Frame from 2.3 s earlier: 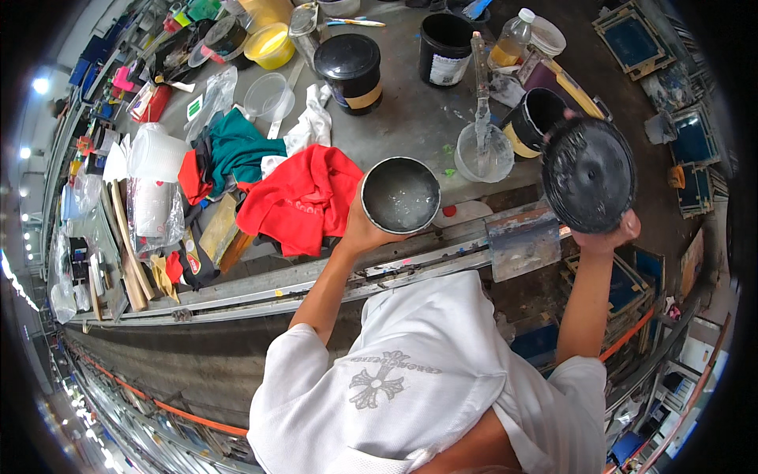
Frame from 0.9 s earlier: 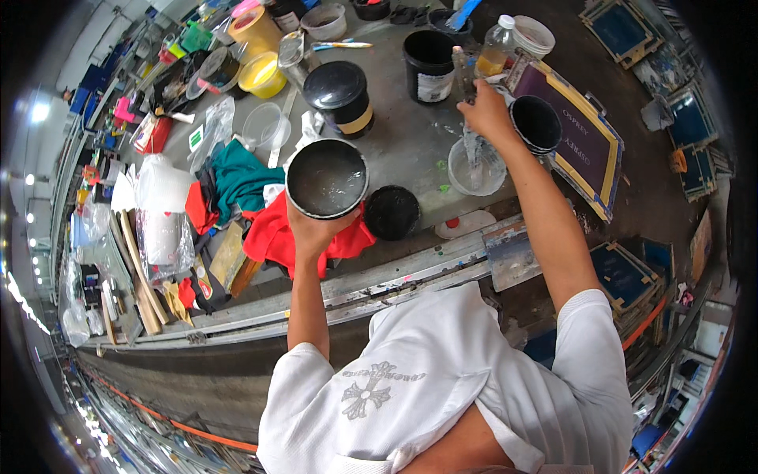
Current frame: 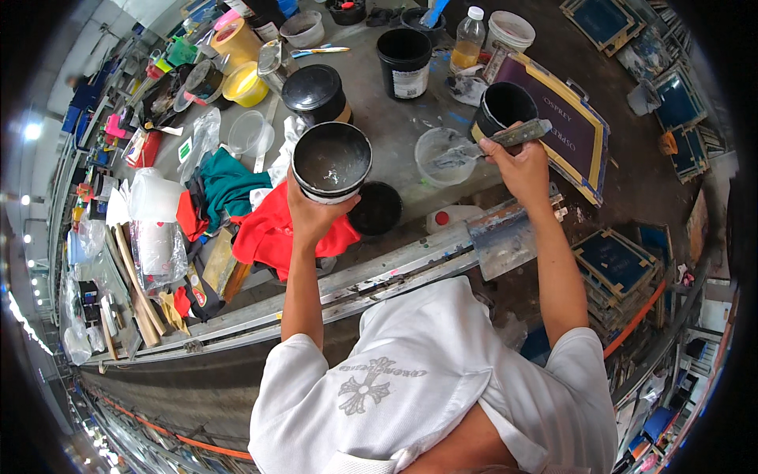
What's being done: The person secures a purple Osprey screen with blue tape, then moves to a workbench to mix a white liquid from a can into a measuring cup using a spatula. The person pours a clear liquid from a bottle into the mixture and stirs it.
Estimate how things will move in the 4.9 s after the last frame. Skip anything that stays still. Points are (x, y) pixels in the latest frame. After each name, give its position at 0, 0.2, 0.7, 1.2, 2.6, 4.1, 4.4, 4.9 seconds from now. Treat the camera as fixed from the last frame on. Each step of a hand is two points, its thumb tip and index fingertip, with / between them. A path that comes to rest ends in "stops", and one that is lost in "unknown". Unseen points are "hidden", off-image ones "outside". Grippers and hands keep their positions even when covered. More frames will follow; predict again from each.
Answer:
black can with white handwritten label: (332, 165) (324, 171) (367, 156) (365, 147) (363, 77) (360, 114) (374, 114) (369, 125)
metal spatula: (491, 143) (472, 140) (466, 123) (497, 138) (476, 175) (492, 172) (493, 153) (499, 165)
clear plastic measuring cup: (445, 156) (411, 164) (425, 166) stops
left hand: (355, 195)/(313, 154) (348, 204)/(301, 158) (362, 194)/(337, 122) (350, 182)/(338, 106) (348, 92)/(359, 50) (343, 142)/(377, 89) (363, 124)/(400, 99) (350, 147)/(380, 102)
right hand: (482, 140)/(495, 141) (467, 142)/(483, 139) (454, 138)/(460, 109) (516, 153)/(517, 112) (474, 182)/(459, 182) (503, 182)/(495, 171) (498, 174)/(483, 147) (518, 189)/(505, 162)

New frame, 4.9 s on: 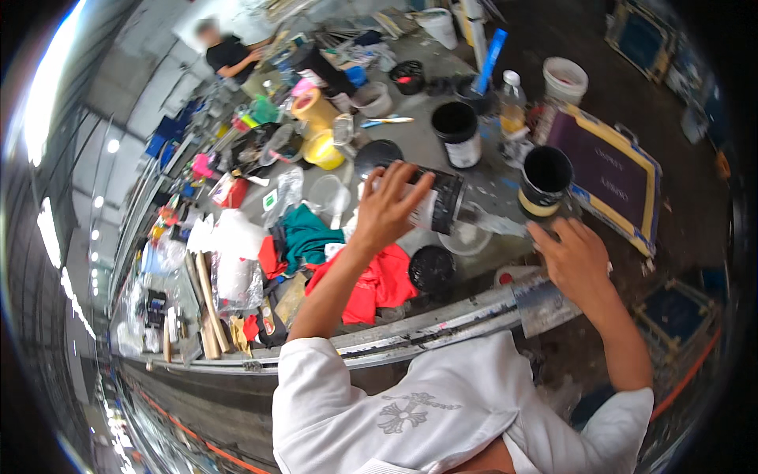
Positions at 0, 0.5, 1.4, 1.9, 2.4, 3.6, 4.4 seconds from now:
black can with white handwritten label: (420, 198) (408, 209) (415, 200) (430, 199) (404, 199) (437, 194) (437, 194)
round black lid: (431, 269) (431, 269) (431, 269) (431, 269) (431, 269) (435, 266) (440, 172)
metal spatula: (521, 230) (518, 236) (513, 209) (508, 212) (489, 223) (514, 228) (507, 221)
left hand: (408, 216)/(427, 178) (398, 236)/(402, 188) (398, 224)/(407, 174) (417, 221)/(417, 178) (427, 221)/(392, 186) (445, 294)/(409, 248) (455, 186)/(438, 151)
right hand: (546, 249)/(533, 225) (546, 251)/(551, 244) (541, 217)/(545, 210) (526, 220)/(537, 217) (511, 234)/(512, 233) (539, 225)/(533, 220) (503, 227)/(507, 213)

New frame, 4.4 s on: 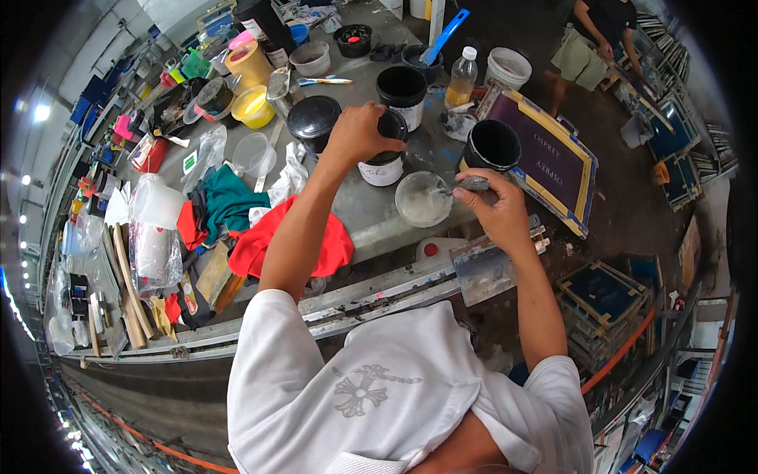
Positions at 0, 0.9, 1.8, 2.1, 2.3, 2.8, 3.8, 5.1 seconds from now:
metal spatula: (459, 187) (484, 196) (537, 233) (505, 268) (529, 251) (503, 216) (444, 212) (453, 224)
clear plastic measuring cup: (423, 199) (427, 201) (427, 232) (427, 233) (433, 234) (426, 218) (390, 231) (394, 208)
red cloth: (290, 243) (290, 243) (290, 243) (290, 243) (290, 243) (290, 243) (277, 240) (373, 246)
left hand: (399, 148)/(384, 111) (429, 232)/(401, 196) (384, 203)/(432, 194) (384, 197)/(429, 191) (394, 199)/(438, 196) (386, 197)/(428, 193) (264, 232)/(260, 234) (362, 230)/(368, 227)
right hand: (456, 193)/(461, 179) (490, 191)/(488, 188) (658, 215)/(615, 252) (640, 265)/(575, 278) (675, 272)/(608, 267) (593, 231)/(542, 213) (465, 207)/(461, 200) (481, 217)/(477, 216)

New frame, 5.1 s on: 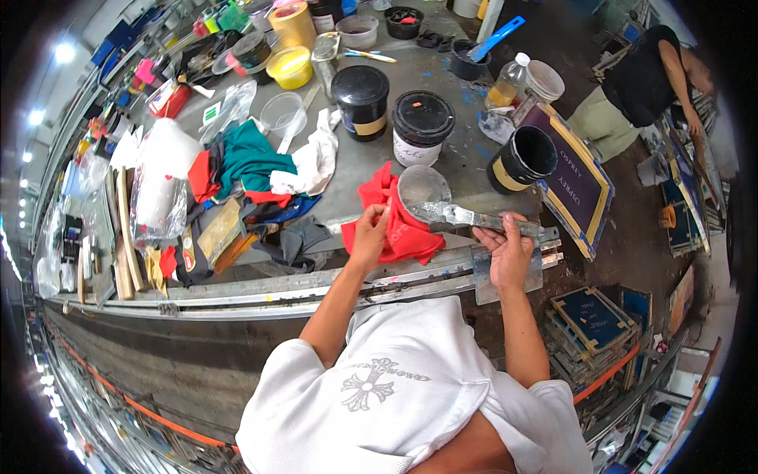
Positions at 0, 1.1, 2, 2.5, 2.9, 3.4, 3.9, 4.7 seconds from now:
metal spatula: (478, 219) (492, 206) (487, 204) (483, 194) (489, 199) (496, 209) (497, 249) (357, 291)
clear plastic measuring cup: (423, 193) (382, 212) (364, 190) (399, 194) (408, 196) (398, 205) (400, 220) (354, 257)
red cloth: (397, 228) (364, 254) (362, 250) (370, 252) (367, 252) (358, 258) (372, 268) (405, 288)
left hand: (382, 211)/(388, 209) (358, 198)/(386, 185) (350, 208)/(370, 191) (332, 192)/(387, 173) (340, 192)/(389, 174) (358, 212)/(388, 189) (386, 227)/(408, 205) (381, 203)/(400, 203)
right hand: (508, 217)/(502, 215) (521, 200)/(517, 191) (524, 204)/(520, 194) (541, 191)/(532, 184) (544, 201)/(536, 194) (573, 214)/(551, 196) (585, 237)/(545, 235) (570, 114)/(572, 92)

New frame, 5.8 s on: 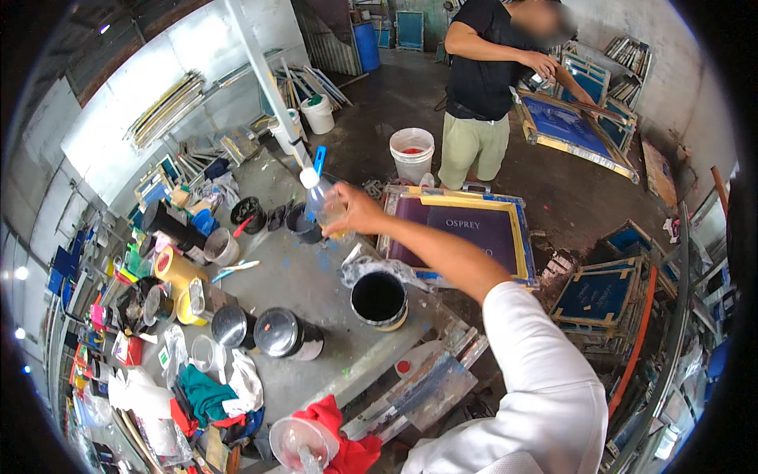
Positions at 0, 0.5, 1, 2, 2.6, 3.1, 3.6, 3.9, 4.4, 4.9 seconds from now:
metal spatula: (309, 461) outside outside outside outside outside outside outside outside outside
clear plastic measuring cup: (302, 443) (301, 446) (312, 446) (313, 464) (325, 447) (323, 444) (313, 434) (292, 432) (286, 437) (284, 435)
red cloth: (345, 444) outside (288, 470) outside outside (298, 473) (296, 467) (316, 461) (311, 463) (278, 469)
clear plastic bottle with white cap: (326, 204) (310, 388) (341, 469) outside outside outside (322, 451) (344, 354) (354, 327) (343, 332)
left hand: (288, 408)/(308, 395) (266, 440)/(290, 420) (275, 440)/(306, 427) (271, 453)/(305, 447) (290, 441)/(317, 434) (296, 444)/(314, 430) (292, 435)/(308, 421) (288, 433)/(301, 420) (287, 436)/(299, 422) (281, 455)/(284, 434)
right hand: (325, 233)/(330, 200) (339, 430)/(296, 376) outside/(337, 466) outside outside outside (342, 463)/(330, 428) (336, 366)/(352, 334) (348, 348)/(372, 314) outside

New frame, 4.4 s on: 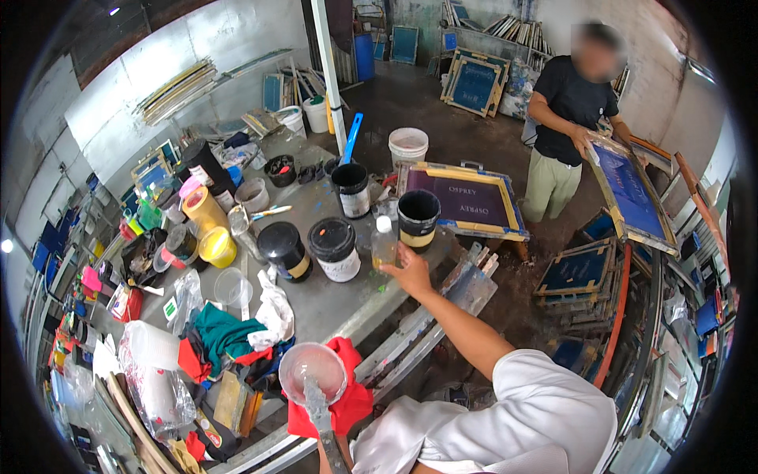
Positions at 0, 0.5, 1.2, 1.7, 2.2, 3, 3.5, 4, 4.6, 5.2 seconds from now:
metal spatula: (324, 431) (328, 446) (304, 389) (265, 392) (233, 425) (218, 424) (210, 414) (221, 406) (233, 429) (241, 445)
clear plastic measuring cup: (313, 374) (317, 362) (313, 392) (279, 390) (259, 392) (256, 397) (249, 401) (251, 403) (267, 415) (267, 422)
red cloth: (340, 403) (309, 408) (313, 439) (284, 433) (257, 431) (250, 432) (241, 434) (238, 433) (249, 440) (254, 449)
left hand: (317, 368)/(325, 359) (316, 383)/(315, 365) (288, 406)/(302, 378) (262, 406)/(263, 385) (265, 414)/(251, 389) (268, 421)/(247, 390) (259, 424)/(244, 394) (245, 416)/(249, 391) (270, 431)/(262, 405) (264, 431)/(270, 414)
right hand: (378, 267)/(396, 241) (345, 473)/(330, 469) (360, 359)/(319, 370) (275, 340)/(267, 360) (247, 427)/(243, 420) (209, 407)/(217, 412) (207, 415)/(210, 408) (230, 419)/(224, 405) (252, 456)/(238, 434) (240, 434)/(239, 431)

